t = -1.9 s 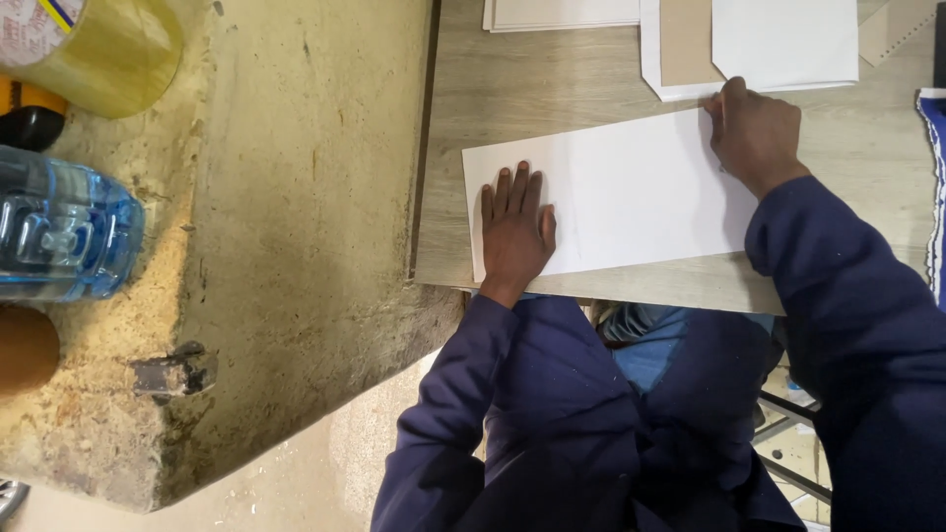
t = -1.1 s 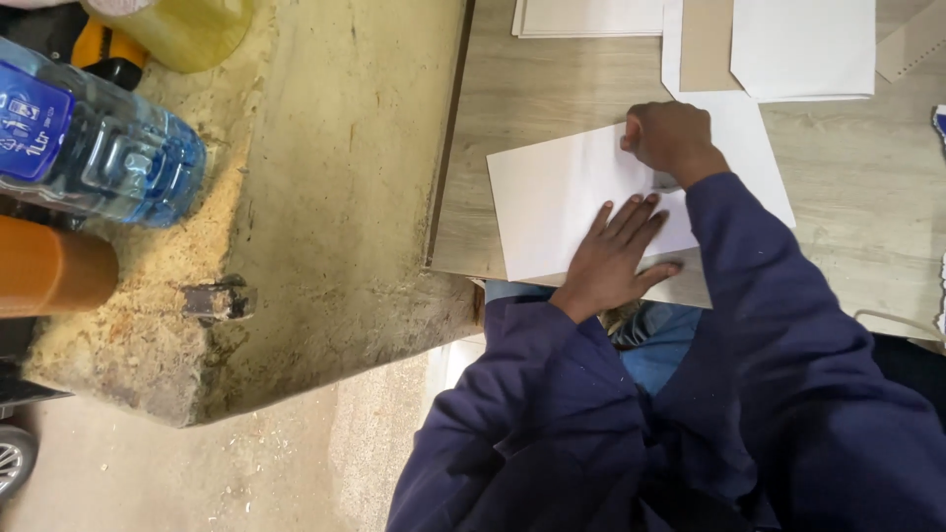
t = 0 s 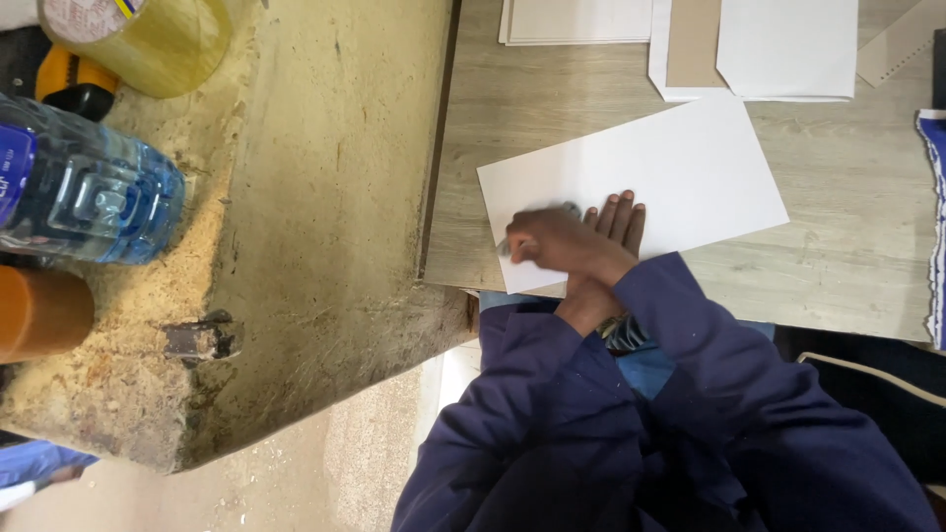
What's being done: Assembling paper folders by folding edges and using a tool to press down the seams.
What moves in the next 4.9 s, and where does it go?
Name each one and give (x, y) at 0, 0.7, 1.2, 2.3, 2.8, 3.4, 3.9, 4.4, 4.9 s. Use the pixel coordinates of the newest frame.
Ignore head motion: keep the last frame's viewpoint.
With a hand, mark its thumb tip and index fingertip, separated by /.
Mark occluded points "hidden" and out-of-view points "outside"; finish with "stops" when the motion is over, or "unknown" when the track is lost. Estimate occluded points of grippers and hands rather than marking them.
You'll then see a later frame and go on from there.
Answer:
small grey cloth: (535, 231) (520, 166) (699, 150) (568, 244) (568, 241) (567, 242) (540, 216) (493, 190) (461, 194)
white and brown cardboard folder with clipped corners: (754, 44) (754, 44) (754, 44) (754, 44) (744, 16) (838, 102) (875, 158) (846, 157) (846, 157)
left hand: (647, 261)/(633, 224) (650, 259)/(642, 213) (586, 259)/(584, 224) (552, 238)/(539, 214) (552, 236)/(538, 214) (550, 235)/(537, 215) (518, 226)/(509, 215) (464, 199)/(465, 191) (430, 204)/(434, 192)
right hand: (508, 259)/(511, 253) (500, 191)/(508, 179) (694, 149)/(714, 147) (832, 76)/(878, 55) (829, 37)/(836, 37) (909, 160)/(919, 162) (896, 227)/(886, 218) (633, 268)/(661, 198) (541, 317)/(559, 253)

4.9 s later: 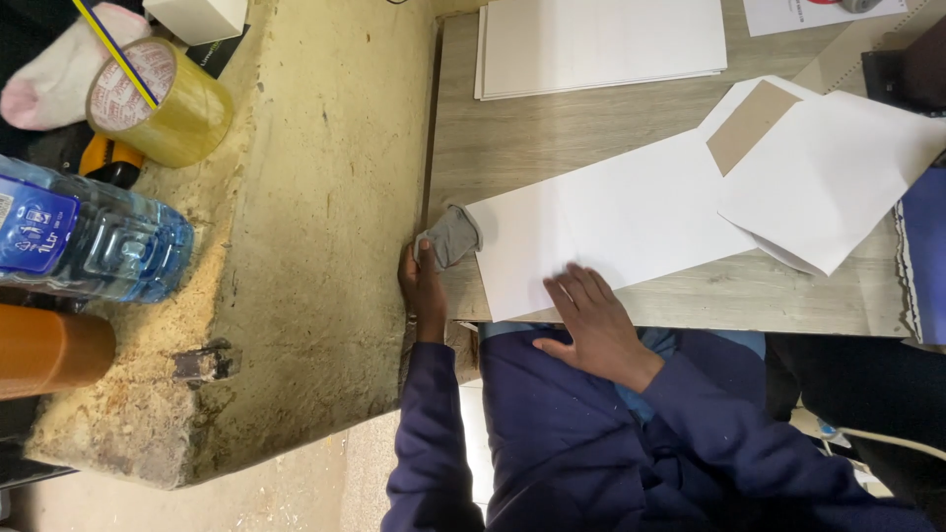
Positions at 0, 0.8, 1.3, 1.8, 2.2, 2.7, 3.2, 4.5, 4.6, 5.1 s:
white paper-covered cardboard folder with square corners: (613, 225) (611, 252) (630, 46) (606, 33) stops
small grey cloth: (452, 236) (451, 231) (476, 243) (485, 249) (490, 243) (586, 244) (626, 293) (763, 244) (754, 238) (773, 336)
white and brown cardboard folder with clipped corners: (817, 171) (817, 171) (817, 171) (817, 171) (817, 171) (817, 171) (817, 171) (766, 153) (763, 150) (670, 275)
left hand: (424, 248)/(428, 237) (420, 244)/(431, 238) (448, 243)/(456, 243) (460, 238)/(466, 242) (464, 236)/(471, 243) (583, 258)/(583, 224) (619, 271)/(607, 232) (699, 260)/(706, 259) (688, 260)/(696, 258) (523, 256)/(575, 246)
right hand: (534, 345)/(545, 283) (606, 312)/(582, 290) outside (655, 73)/(648, 80) (623, 84)/(631, 111) (584, 250)/(584, 220) (645, 296)/(629, 267) (784, 190)/(789, 188) (776, 185)/(781, 181) (743, 301)/(729, 282)

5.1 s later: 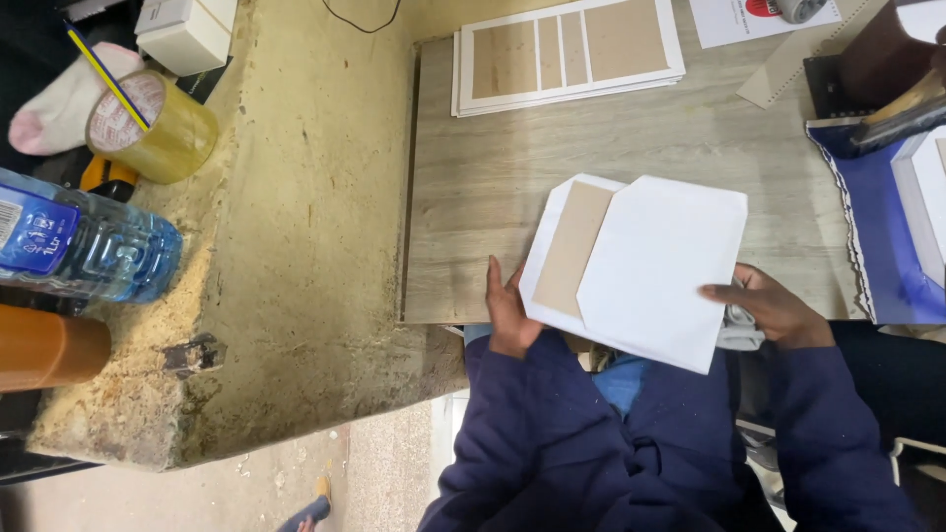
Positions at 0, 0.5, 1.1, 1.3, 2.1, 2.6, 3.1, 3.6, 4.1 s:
small grey cloth: (739, 324) (646, 159) (513, 135) stops
white and brown cardboard folder with clipped corners: (636, 269) (588, 326) (651, 318) (635, 301) (587, 256) (586, 235) (587, 240) stops
left hand: (496, 257)/(545, 246) (516, 314)/(518, 301) (568, 286)/(570, 266) (516, 284)/(517, 259) (477, 218)/(461, 194) (484, 193)/(477, 183) (560, 184)/(552, 176) (574, 203)/(567, 196) (564, 203)/(567, 178)
right hand: (701, 288)/(691, 273) (693, 150)/(686, 121) (734, 236)/(665, 228) (794, 212)/(711, 220) (691, 180)/(691, 180) (628, 177)/(652, 161) (572, 206)/(583, 169) (582, 207)/(591, 192) (577, 210)/(587, 201)

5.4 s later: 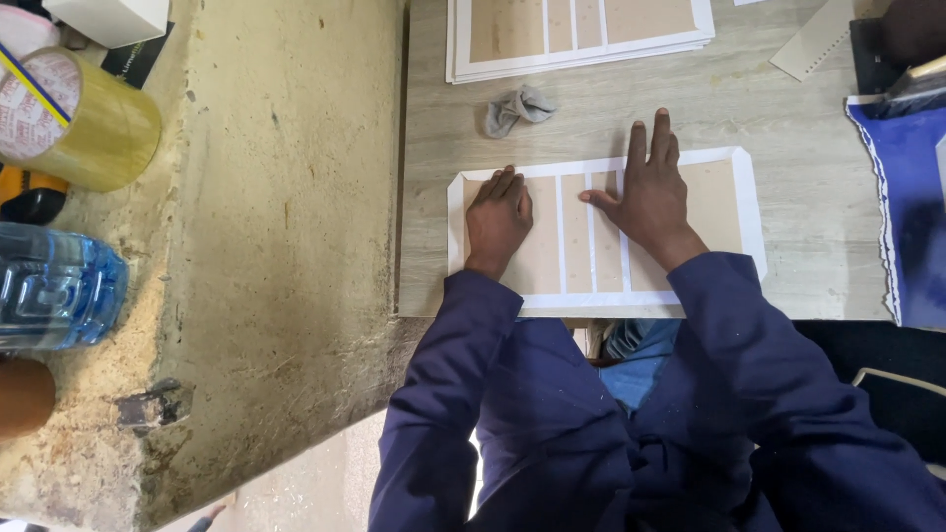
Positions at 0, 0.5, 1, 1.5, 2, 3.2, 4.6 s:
small grey cloth: (517, 111) (517, 111) (532, 113) (591, 277) (541, 338) (596, 373) (697, 123)
left hand: (525, 189)/(523, 177) (513, 196)/(491, 183) (510, 110)/(515, 98) (587, 273)/(578, 264) (528, 294)/(567, 334) (599, 336)/(621, 334) (547, 192)/(535, 159)
right hand: (579, 195)/(642, 128) (617, 203)/(681, 108) (620, 198)/(678, 124) (630, 270)/(592, 243) (570, 408)/(553, 345) (620, 382)/(607, 368) (692, 133)/(699, 120)

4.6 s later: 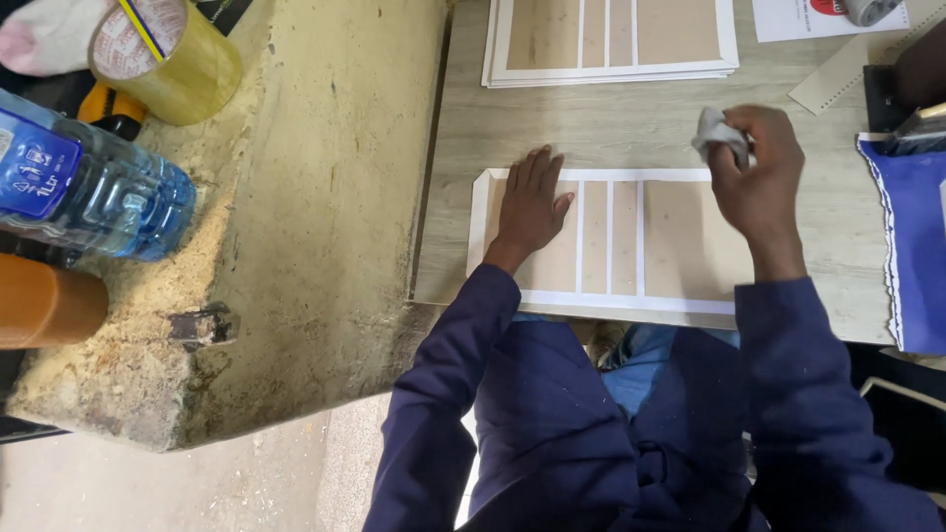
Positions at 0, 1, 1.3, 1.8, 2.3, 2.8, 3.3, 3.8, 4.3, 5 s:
small grey cloth: (718, 136) (699, 177) (693, 164) (655, 162) (662, 156) (558, 150) (585, 162) (799, 116) (750, 97) (750, 97)
white and brown cardboard folder with clipped corners: (615, 239) (612, 241) (611, 241) (613, 240) (614, 239) (614, 239) (614, 235) (613, 239) (614, 241) (599, 303)
left hand: (568, 194)/(558, 163) (542, 192)/(547, 184) (539, 192)/(538, 167) (540, 193)/(537, 170) (541, 191)/(538, 169) (541, 190)/(540, 177) (547, 194)/(542, 198) (544, 204)/(537, 215) (554, 330)/(552, 325) (526, 320)/(502, 301)
right hand: (712, 147)/(720, 133) (696, 183)/(698, 170) (692, 167)/(693, 160) (654, 168)/(654, 160) (661, 167)/(660, 157) (555, 156)/(552, 148) (579, 171)/(581, 159) (795, 128)/(824, 100) (665, 201)/(662, 173) (574, 255)/(556, 176)

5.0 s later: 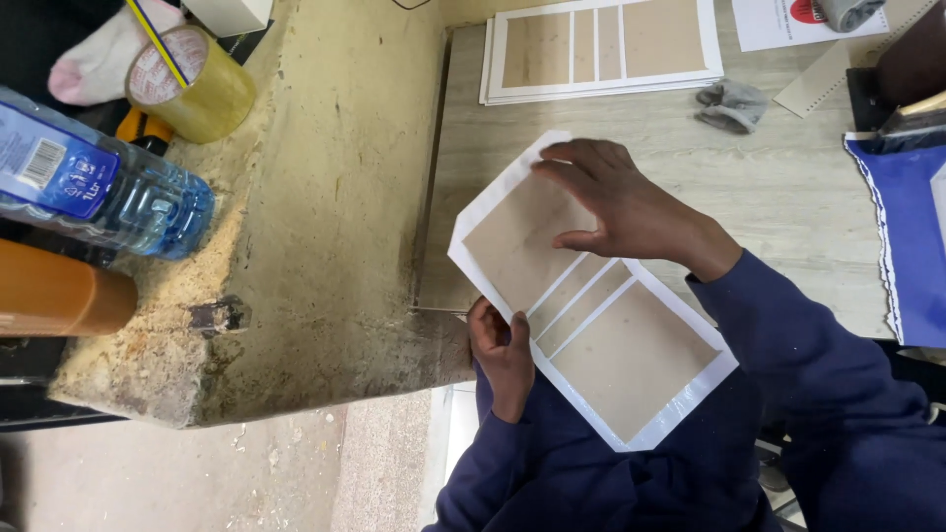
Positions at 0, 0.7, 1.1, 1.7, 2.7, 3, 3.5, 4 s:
white and brown cardboard folder with clipped corners: (588, 296) (625, 236) (632, 232) (600, 229) stops
left hand: (521, 315)/(498, 298) (571, 347)/(569, 327) (489, 270)/(483, 267) (494, 182)/(485, 177) (571, 180)/(571, 177) (571, 179)/(573, 181) (567, 205)/(572, 191) (566, 202)/(572, 180)
right hand: (558, 247)/(539, 174) (634, 148)/(642, 141) (791, 114)/(782, 103) (705, 179)/(702, 160) (599, 202)/(602, 170) (598, 202)/(605, 178) (600, 202)/(607, 188) (599, 199)/(595, 175)

